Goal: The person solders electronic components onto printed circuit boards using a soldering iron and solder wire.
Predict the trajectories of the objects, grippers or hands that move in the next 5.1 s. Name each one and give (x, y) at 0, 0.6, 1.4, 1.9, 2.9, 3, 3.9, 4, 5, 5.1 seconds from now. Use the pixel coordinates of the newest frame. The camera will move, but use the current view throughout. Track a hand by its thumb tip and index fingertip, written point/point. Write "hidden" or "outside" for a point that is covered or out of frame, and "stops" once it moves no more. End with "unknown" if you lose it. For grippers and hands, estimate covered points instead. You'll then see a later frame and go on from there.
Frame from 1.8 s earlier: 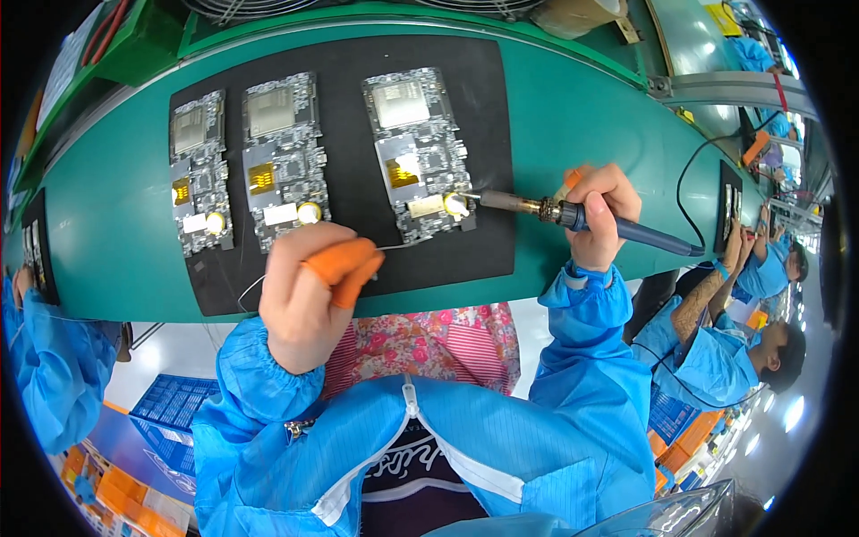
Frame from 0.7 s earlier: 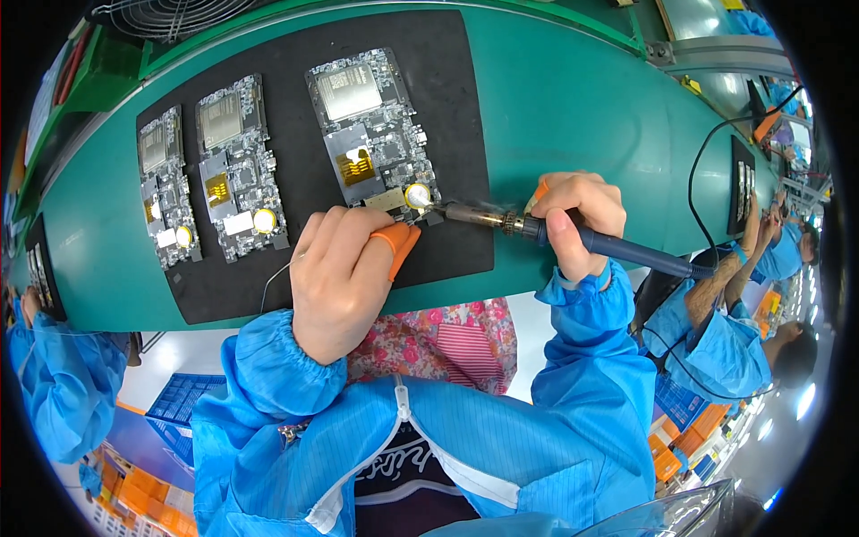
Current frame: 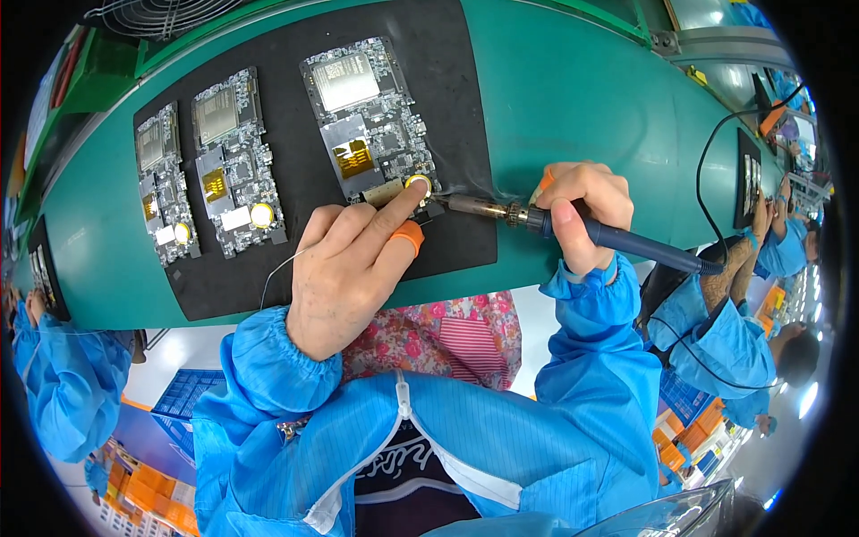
blue-handled soldering iron: (550, 223) (574, 217) (545, 233) (544, 235) (653, 222) (653, 224) (739, 302) (724, 281) (575, 110) (576, 112)
thin solder wire: (421, 224) (414, 246) (399, 232) (410, 219) hidden hidden hidden (558, 225) (267, 99) (244, 94)
black tray with three circuit boards: (298, 158) (298, 158) (298, 158) (298, 158) (356, 149) (354, 150) (701, 167) stops
left hand: (399, 243)/(390, 245) (406, 252)/(391, 237) (382, 247)/(376, 230) (390, 236)/(390, 219) (228, 291)/(173, 250) (241, 292)/(184, 247) (603, 227)/(621, 174) (552, 216)/(567, 185) (233, 121)/(235, 106) (223, 127)/(224, 113)
right hand: (551, 201)/(554, 207) (595, 198)/(579, 199) (545, 214)/(546, 216) (545, 216)/(547, 219) (691, 217)/(665, 210) (691, 219)/(665, 212) (759, 306)/(749, 292) (744, 276)/(730, 262) (545, 68)/(529, 91) (545, 70)/(528, 94)

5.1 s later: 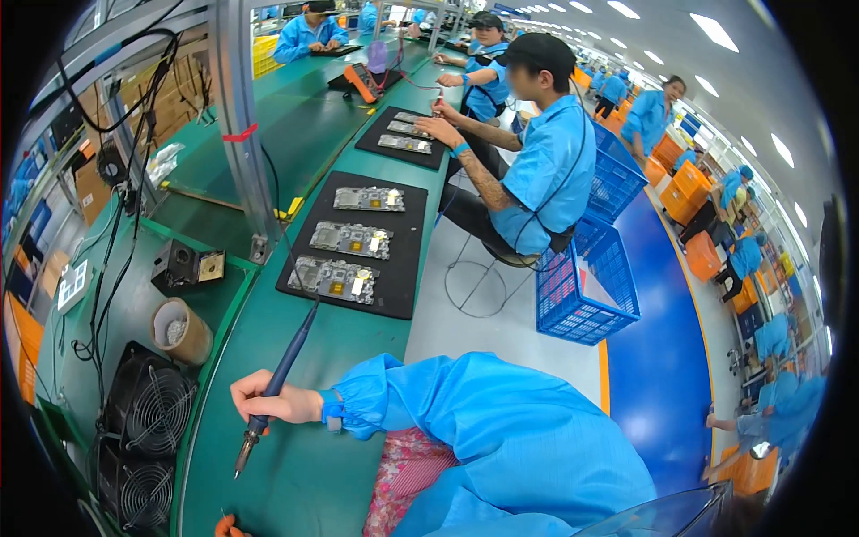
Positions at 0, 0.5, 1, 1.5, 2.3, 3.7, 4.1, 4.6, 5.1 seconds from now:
blue-handled soldering iron: (270, 395) (272, 394) (313, 340) (297, 326) (300, 320) outside stops
thin solder wire: (223, 511) (236, 506) (257, 460) outside hidden outside outside outside outside
black tray with three circuit boards: hidden hidden hidden hidden outside (274, 524) stops
left hand: (236, 532)/(228, 527) (242, 521)/(234, 517) (264, 470)/(258, 469) outside outside outside outside outside outside
right hand: (244, 409)/(256, 418) (251, 401)/(262, 410) (299, 322)/(307, 332) (305, 292)/(293, 301) (296, 293)/(304, 305) outside outside stops

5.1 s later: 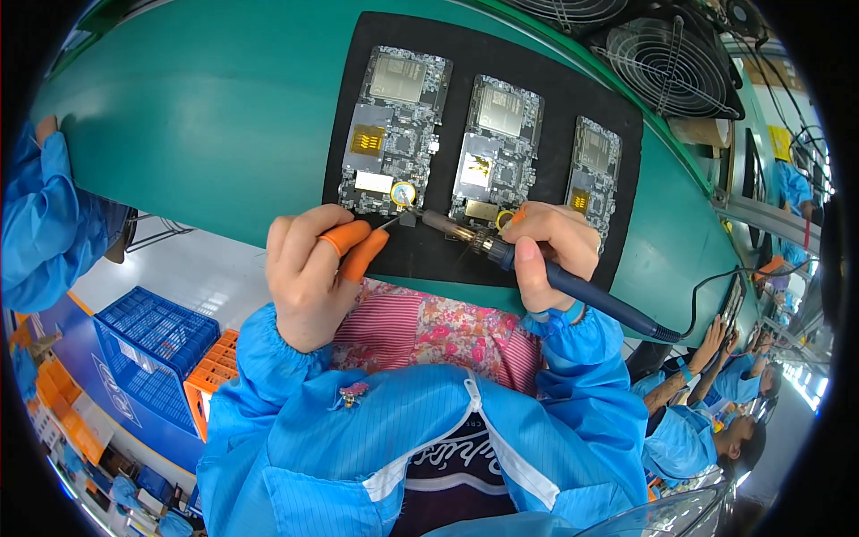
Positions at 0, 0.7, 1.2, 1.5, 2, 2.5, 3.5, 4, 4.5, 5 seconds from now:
blue-handled soldering iron: (519, 262) (511, 262) (508, 261) (509, 262) (542, 269) (613, 268) (610, 288) stops
thin solder wire: (384, 226) (373, 228) (388, 219) (392, 217) (395, 225) (400, 219) (499, 253) (504, 252) (509, 245) (499, 256)
left hand: (366, 242)/(353, 229) (357, 243)/(347, 229) (375, 233)/(370, 218) (376, 231)/(371, 219) (378, 244)/(368, 232) (373, 224)/(375, 209) (473, 264)/(483, 257) (479, 263)/(489, 253) (481, 259)/(495, 247) (475, 265)/(486, 252)
right hand: (517, 242)/(519, 238) (504, 242)/(506, 238) (500, 242)/(506, 239) (500, 244)/(505, 243) (538, 246)/(538, 248) (614, 254)/(597, 247) (613, 273)/(610, 272) (606, 273)/(604, 269) (605, 273)/(603, 271) (612, 277)/(609, 272)

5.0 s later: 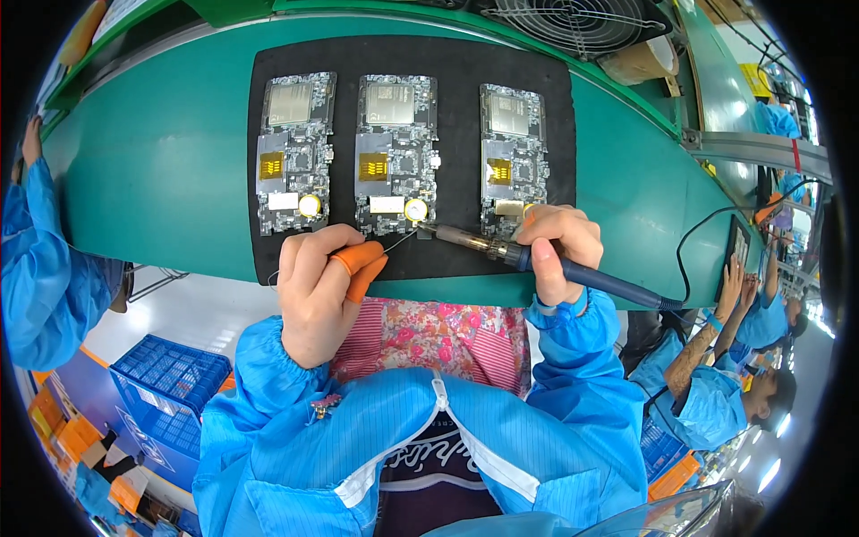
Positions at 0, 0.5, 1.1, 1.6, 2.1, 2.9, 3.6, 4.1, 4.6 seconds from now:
blue-handled soldering iron: (534, 260) (525, 261) (524, 262) (602, 249) (610, 261) (603, 260) (608, 263) (598, 267) (596, 265)
thin solder wire: (392, 247) (396, 240) (404, 233) (432, 242) (495, 241) (500, 229) (481, 239) (483, 235) (492, 238)
left hand: (372, 261)/(369, 246) (380, 255)/(376, 242) (382, 255)/(384, 240) (395, 245)/(393, 222) (473, 253)/(476, 242) (479, 239)/(487, 231) (453, 242)/(461, 229) (458, 242)/(470, 231) unknown
right hand: (530, 245)/(530, 240) (519, 246)/(518, 240) (517, 249)/(518, 242) (619, 236)/(601, 232) (619, 247)/(609, 246) (605, 243)/(601, 247) (611, 250)/(605, 252) (604, 252)/(599, 253) (600, 250)/(596, 253)

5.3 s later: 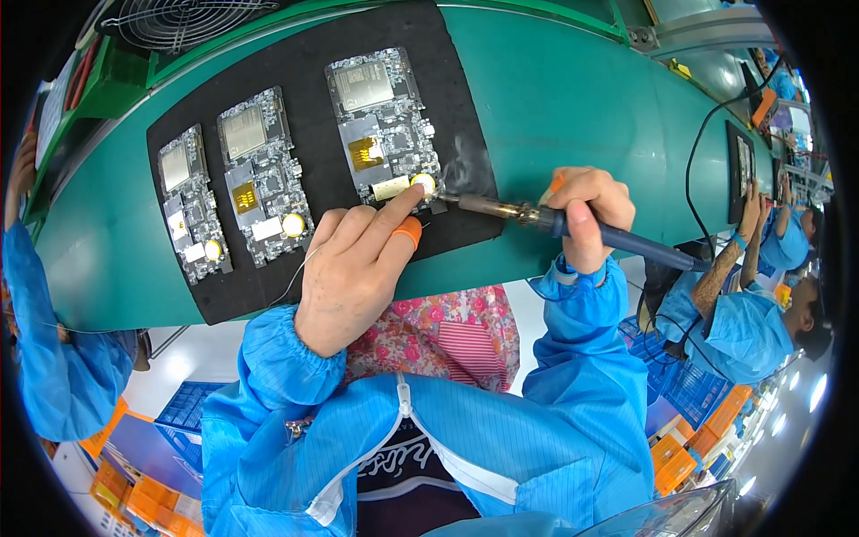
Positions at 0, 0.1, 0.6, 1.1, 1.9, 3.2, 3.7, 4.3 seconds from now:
blue-handled soldering iron: (560, 222) (573, 220) (601, 202) (618, 194) (749, 289) (531, 112) (499, 100) (530, 131)
thin solder wire: (423, 226) (423, 225) (350, 275) hidden hidden (218, 211) (229, 208) hidden
black tray with three circuit boards: (306, 161) (306, 161) (306, 161) (311, 158) (627, 156) hidden hidden (668, 152)
left hand: (398, 238)/(396, 236) (397, 239)/(395, 237) (327, 254)/(321, 238) (196, 300)/(177, 278) (566, 238)/(559, 179) (182, 97)/(193, 80) (219, 103)/(229, 86) (219, 123)/(221, 104)
right hand: (565, 209)/(557, 207) (587, 204)/(571, 200) (633, 190)/(605, 184) (666, 186)/(616, 175) (777, 326)/(758, 277) (563, 79)/(538, 95) (581, 136)/(543, 121) (536, 106)/(515, 120)

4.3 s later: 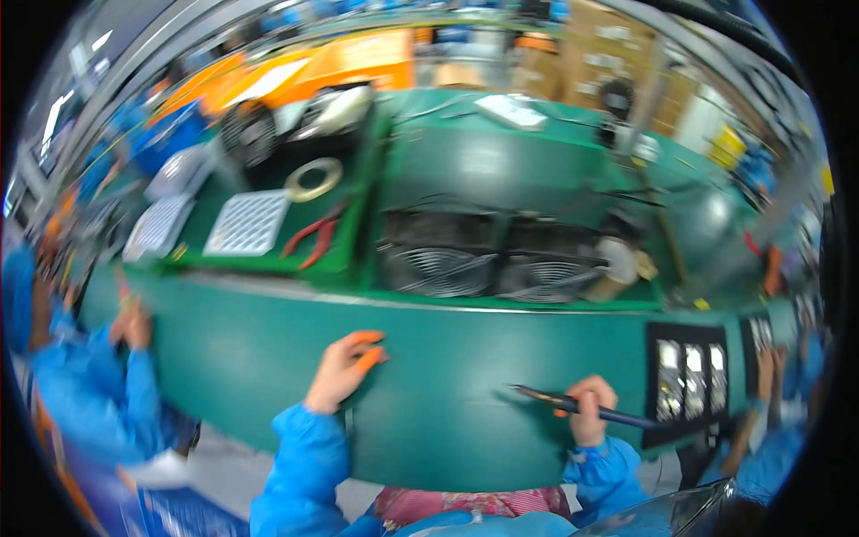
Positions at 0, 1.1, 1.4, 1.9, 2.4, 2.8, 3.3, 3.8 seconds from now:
blue-handled soldering iron: (580, 405) (572, 406) (573, 402) (572, 394) (570, 394) (565, 387) (562, 386) (574, 406)
left hand: (379, 353)/(380, 338) (359, 341)/(362, 329) (354, 324)/(358, 315) (398, 321)/(405, 313) (387, 333)/(393, 325) (398, 331)/(405, 324) (390, 338)/(397, 332) (339, 354)/(344, 344)
right hand: (585, 392)/(572, 397) (560, 390)/(556, 398) (550, 383)/(547, 393) (549, 378)/(542, 388) (548, 379)/(541, 389) (542, 371)/(534, 381) (539, 374)/(533, 383) (548, 390)/(544, 402)

